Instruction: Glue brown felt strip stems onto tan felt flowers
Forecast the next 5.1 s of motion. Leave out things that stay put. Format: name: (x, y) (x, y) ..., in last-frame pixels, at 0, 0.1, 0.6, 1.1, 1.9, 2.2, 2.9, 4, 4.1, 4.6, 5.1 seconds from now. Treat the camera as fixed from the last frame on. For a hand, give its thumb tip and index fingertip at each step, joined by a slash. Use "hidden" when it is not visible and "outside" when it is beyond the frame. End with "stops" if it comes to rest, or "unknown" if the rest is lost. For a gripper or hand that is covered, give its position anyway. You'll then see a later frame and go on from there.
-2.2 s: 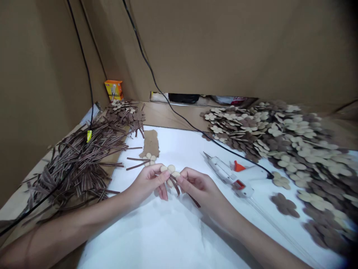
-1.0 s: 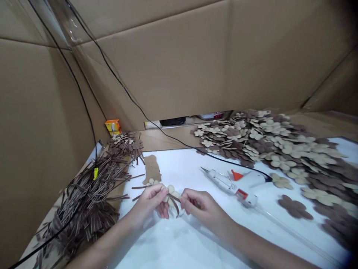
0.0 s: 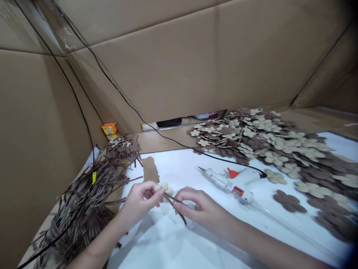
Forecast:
tan felt flower with brown stems: (163, 190) (162, 187) (149, 179) (142, 180) (113, 142) hidden hidden hidden hidden hidden hidden
left hand: (165, 190)/(160, 200) (163, 186)/(159, 197) (153, 177)/(150, 184) (144, 178)/(142, 186) (116, 139)/(105, 136) unknown
right hand: (173, 201)/(177, 215) (173, 200)/(178, 215) (197, 160)/(176, 168) (196, 167)/(179, 165) (200, 171)/(189, 169) (198, 165)/(172, 169) (192, 173)/(164, 179) (183, 178)/(163, 186) (180, 180)/(161, 187) (180, 193)/(159, 188) (177, 189)/(155, 186)

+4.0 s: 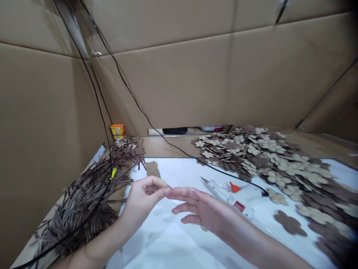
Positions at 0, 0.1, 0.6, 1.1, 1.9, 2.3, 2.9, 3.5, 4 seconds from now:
left hand: (171, 189)/(168, 190) (170, 188)/(166, 191) (166, 186)/(163, 191) (164, 184)/(162, 190) (161, 180)/(161, 187) (161, 181)/(162, 189) (168, 187)/(176, 195) (172, 194)/(184, 203) (163, 190)/(179, 193)
right hand: (190, 185)/(171, 191) (188, 187)/(169, 192) (188, 199)/(166, 192) (185, 195)/(161, 190) (189, 197)/(163, 188) (189, 195)/(164, 189) (188, 198)/(179, 189) (200, 189)/(198, 193) (190, 194)/(185, 195)

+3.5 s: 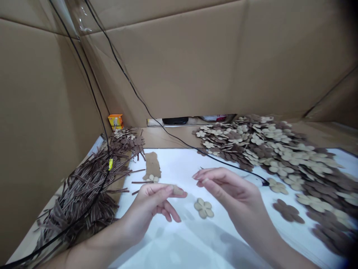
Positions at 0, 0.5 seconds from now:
left hand: (172, 186)/(184, 194) (162, 181)/(178, 184)
right hand: (201, 180)/(199, 185) (190, 185)/(185, 186)

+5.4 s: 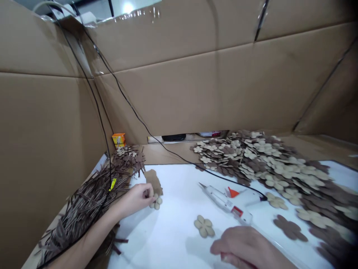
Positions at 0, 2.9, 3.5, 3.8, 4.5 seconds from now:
tan felt flower with brown stems: (156, 201) (170, 210) (164, 206) stops
bunch of tan felt flowers: hidden (228, 155) (184, 224) (199, 247) (201, 263)
single tan felt flower: hidden hidden hidden (178, 233) (184, 227)
left hand: (154, 197)/(152, 200) (166, 211)/(167, 218) (178, 226)/(174, 229) (170, 241)/(178, 241) (173, 244)/(186, 231)
right hand: (220, 249)/(213, 252) (228, 157)/(227, 157) (180, 223)/(177, 221) (193, 250)/(191, 246) (253, 203)/(228, 186)

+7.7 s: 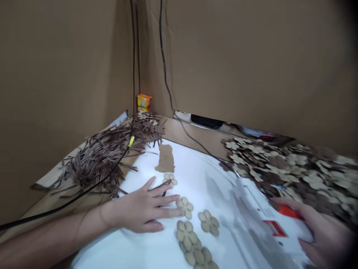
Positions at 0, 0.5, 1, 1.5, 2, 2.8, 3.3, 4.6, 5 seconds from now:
brown felt strip: hidden hidden hidden (146, 143) (160, 179) (173, 171) (164, 176) (169, 181) (171, 182)
left hand: (162, 230)/(183, 215) (127, 166)/(128, 161) (130, 153)/(128, 155) (141, 145)/(138, 149) (175, 167)/(174, 177) (175, 174)/(172, 183) (170, 166)/(173, 175) (173, 172)/(177, 187) (173, 171)/(180, 185)

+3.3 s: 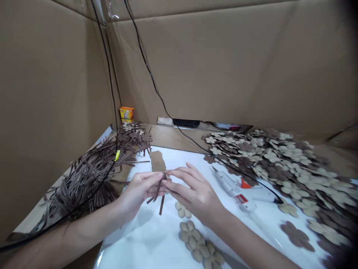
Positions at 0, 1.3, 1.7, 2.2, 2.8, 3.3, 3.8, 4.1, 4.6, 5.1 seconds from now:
brown felt strip: (159, 185) (165, 188) (167, 189) (166, 184) (163, 188) (168, 193) (170, 193) (170, 190) (172, 194) (173, 199)
left hand: (164, 174)/(168, 181) (167, 179)/(173, 192) (167, 178)/(176, 190) (168, 179)/(174, 181) (167, 180)/(171, 186) (170, 184)/(175, 190) (171, 185)/(172, 194) (171, 182)/(171, 185) (174, 189)/(174, 191) (177, 198)/(177, 202)
right hand: (171, 188)/(165, 185) (163, 180)/(167, 182) (165, 179)/(167, 180) (164, 176)/(170, 182) (167, 170)/(167, 182) (172, 179)/(170, 187) (174, 175)/(174, 183) (176, 175)/(175, 181) (176, 179)/(175, 185) (180, 191)/(177, 200)

